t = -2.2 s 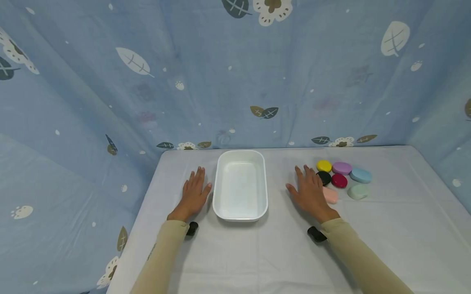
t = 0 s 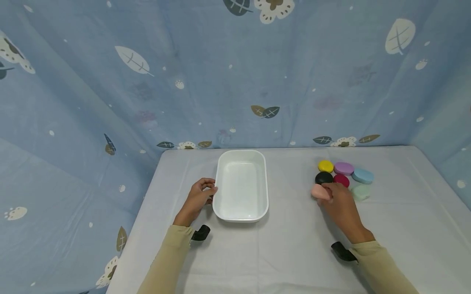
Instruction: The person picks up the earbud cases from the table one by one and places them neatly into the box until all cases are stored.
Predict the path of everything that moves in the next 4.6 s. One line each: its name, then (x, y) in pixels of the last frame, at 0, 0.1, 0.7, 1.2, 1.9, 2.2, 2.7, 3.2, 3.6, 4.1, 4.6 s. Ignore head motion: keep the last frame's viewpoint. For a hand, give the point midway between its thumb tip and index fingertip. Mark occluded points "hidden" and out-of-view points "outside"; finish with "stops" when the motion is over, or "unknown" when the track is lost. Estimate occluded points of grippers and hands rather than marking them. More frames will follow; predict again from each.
peach-pink earbud case: (321, 193) (319, 192) (300, 181) (281, 173) (257, 167) (251, 165) (244, 165) (238, 166) (235, 168) stops
right hand: (322, 195) (319, 193) (300, 184) (280, 176) (257, 168) (249, 166) (243, 166) (238, 167) (236, 168) (233, 167) (246, 163)

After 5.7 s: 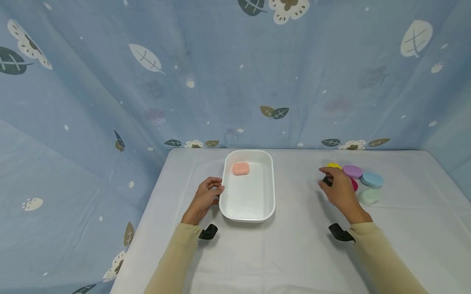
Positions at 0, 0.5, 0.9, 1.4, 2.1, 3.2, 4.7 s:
black oval earbud case: (329, 180) (332, 181) (329, 181) (327, 181) (320, 184) (287, 170) (248, 169)
right hand: (320, 178) (331, 183) (331, 186) (328, 185) (319, 186) (287, 173) (245, 171)

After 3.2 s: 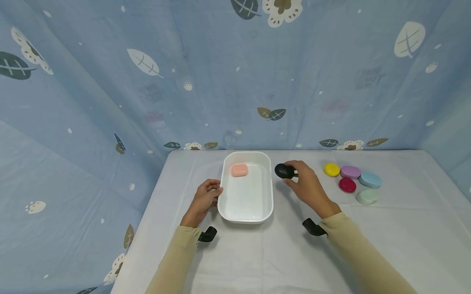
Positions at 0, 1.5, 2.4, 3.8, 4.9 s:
black oval earbud case: (285, 171) (245, 170) (237, 173) (238, 182) (238, 182)
right hand: (285, 173) (243, 173) (234, 176) (267, 170) (350, 190)

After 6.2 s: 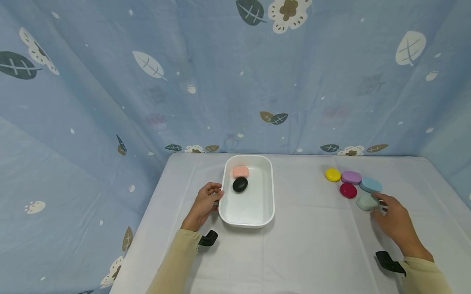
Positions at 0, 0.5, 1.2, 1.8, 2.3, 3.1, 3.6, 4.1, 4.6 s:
mint green earbud case: (368, 202) (366, 204) (354, 203) (329, 194) (308, 187) (280, 183) (268, 182) (257, 184) (250, 186)
right hand: (377, 204) (371, 206) (357, 206) (330, 198) (308, 190) (280, 184) (267, 185) (256, 187) (249, 188)

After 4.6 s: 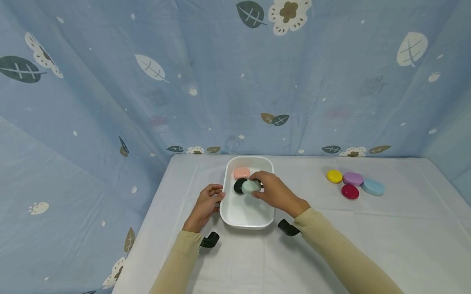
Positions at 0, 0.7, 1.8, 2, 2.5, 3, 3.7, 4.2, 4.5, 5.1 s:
mint green earbud case: (251, 187) (243, 192) (241, 200) stops
round crimson earbud case: (350, 192) (350, 192) (350, 192) (350, 192) (350, 192) (350, 191) (350, 190) (350, 191) (347, 192) (333, 192)
right hand: (249, 189) (241, 196) (271, 183) (284, 181) (316, 182) (340, 186) (354, 193) (349, 195) (346, 195) (332, 195)

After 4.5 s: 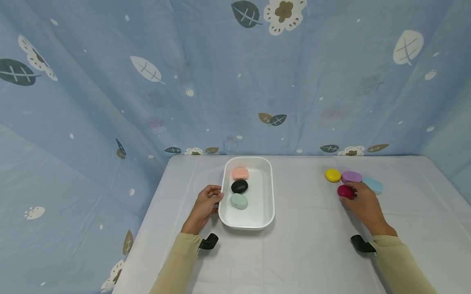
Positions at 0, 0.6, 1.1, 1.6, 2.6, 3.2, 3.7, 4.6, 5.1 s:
round crimson earbud case: (346, 192) (332, 192) (316, 192) (298, 190) (265, 189) (251, 193) (241, 199) (233, 209) (234, 217)
right hand: (345, 194) (330, 194) (314, 194) (295, 193) (261, 192) (247, 198) (237, 204) (229, 214) (231, 215)

